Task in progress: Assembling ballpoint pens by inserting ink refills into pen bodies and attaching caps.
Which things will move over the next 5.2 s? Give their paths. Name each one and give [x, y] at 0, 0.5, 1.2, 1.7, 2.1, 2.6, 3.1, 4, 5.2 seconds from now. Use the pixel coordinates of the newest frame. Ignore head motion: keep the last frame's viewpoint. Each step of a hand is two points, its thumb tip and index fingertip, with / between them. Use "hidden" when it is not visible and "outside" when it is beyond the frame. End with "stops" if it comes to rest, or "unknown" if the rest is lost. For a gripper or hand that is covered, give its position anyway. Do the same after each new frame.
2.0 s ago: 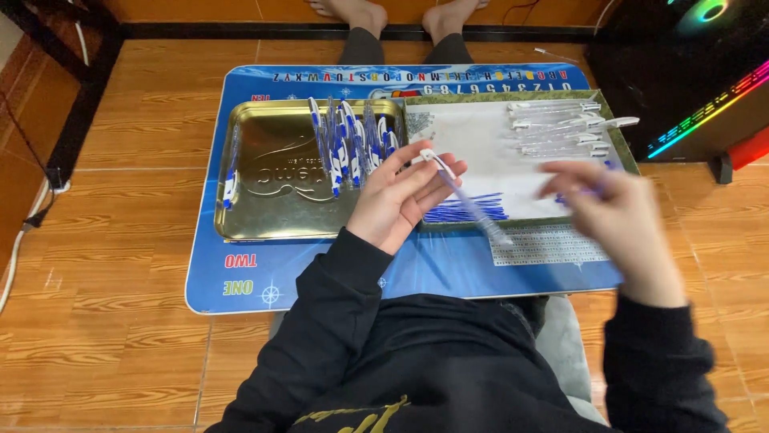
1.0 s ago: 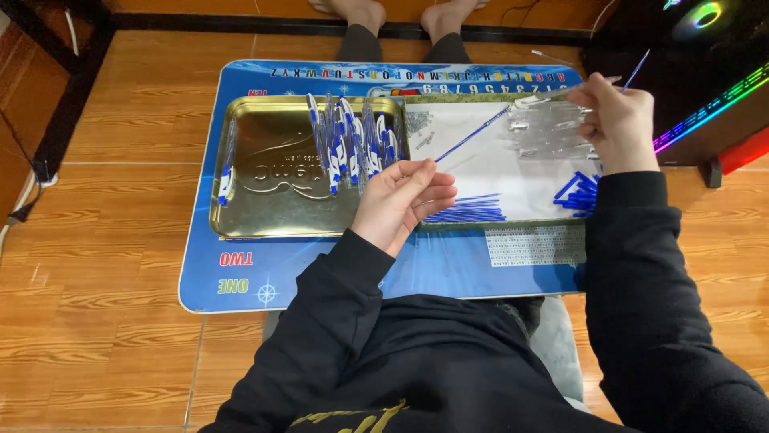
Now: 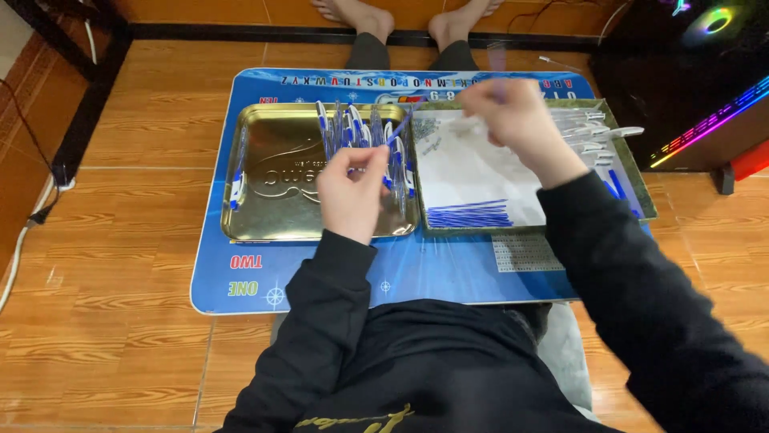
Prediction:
blue ink refill: [496, 66] [479, 77] [483, 182] [479, 184] [495, 170] [511, 169] [526, 163] [543, 163] [508, 189]
blue ink refill: [399, 129] [373, 123] hidden hidden hidden hidden hidden hidden hidden
clear pen barrel with white clip: [324, 133] [324, 133] [324, 133] [324, 133] [324, 125] [342, 120] [491, 199] [470, 173] [467, 175]
blue pen plunger: hidden hidden hidden hidden hidden [356, 94] [516, 172] [475, 123] [418, 138]
left hand: [387, 152]/[383, 157] [367, 139]/[369, 148] [409, 157]/[403, 150] [344, 163]/[327, 153] [335, 161]/[334, 156] [330, 154]/[326, 123] [466, 196]/[481, 202] [445, 172]/[459, 156] [444, 165]/[432, 164]
right hand: [471, 99]/[463, 98] [467, 92]/[459, 107] [471, 209]/[471, 202] [469, 205]/[467, 200] [481, 187]/[471, 195] [485, 183]/[474, 196] [484, 192]/[464, 184] [534, 149]/[490, 160] [485, 179]/[467, 176]

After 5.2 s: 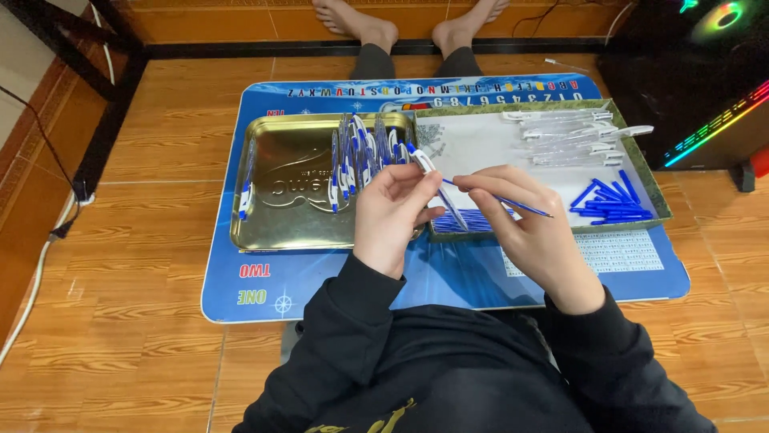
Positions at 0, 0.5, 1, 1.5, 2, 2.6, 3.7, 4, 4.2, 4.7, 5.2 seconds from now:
blue ink refill: [499, 197] [506, 202] [549, 169] [554, 173] [606, 209] [638, 211] [699, 57] [600, 98] [580, 108] [577, 124] [569, 102]
clear pen barrel with white clip: [440, 190] [444, 194] [458, 210] [482, 211] [464, 219] [460, 225] [646, 50] [563, 131] [563, 133] [560, 135] [548, 135]
blue pen plunger: [411, 149] [420, 151] [451, 167] [507, 183] hidden hidden hidden hidden hidden hidden hidden
left hand: [438, 175]/[427, 174] [449, 182]/[435, 173] [470, 206]/[464, 189] [491, 228]/[492, 216] [475, 212]/[486, 206] [468, 209]/[477, 175] [431, 186]/[447, 188] [424, 180]/[445, 186] [425, 183]/[444, 187] stops
right hand: [475, 188]/[459, 185] [478, 188]/[458, 184] [543, 161]/[518, 169] [517, 187]/[503, 185] [597, 219]/[600, 208] [626, 215]/[631, 215] [656, 49]/[648, 29] [593, 113]/[586, 125] [580, 127]/[575, 149] [570, 148]/[573, 134] [557, 123]/[548, 124]

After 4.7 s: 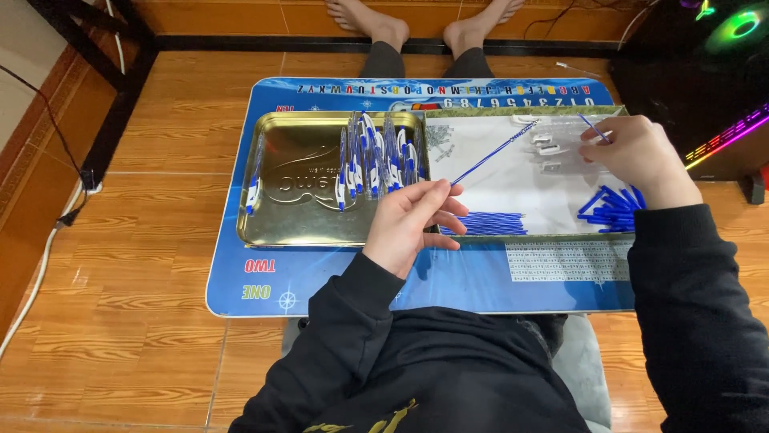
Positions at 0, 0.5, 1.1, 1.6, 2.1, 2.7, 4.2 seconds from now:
blue ink refill: [595, 129] [591, 106] [466, 111] [445, 114] [467, 126] [493, 189] [560, 137]
blue ink refill: [491, 153] [486, 153] [480, 152] [479, 152] [421, 144] hidden hidden
blue and white ballpoint pen: [341, 171] [341, 171] [341, 171] [341, 171] [341, 171] [343, 175] [476, 180]
left hand: [444, 186]/[461, 190] [442, 187]/[456, 187] [455, 198]/[463, 200] [454, 197]/[461, 201] [432, 180]/[442, 183] [343, 136]/[343, 132] [477, 191]/[484, 161]
right hand: [587, 153]/[590, 139] [577, 126]/[568, 128] [456, 124]/[453, 137] [436, 135]/[438, 145] [442, 136]/[424, 131] [485, 208]/[485, 206] [529, 143]/[516, 146]

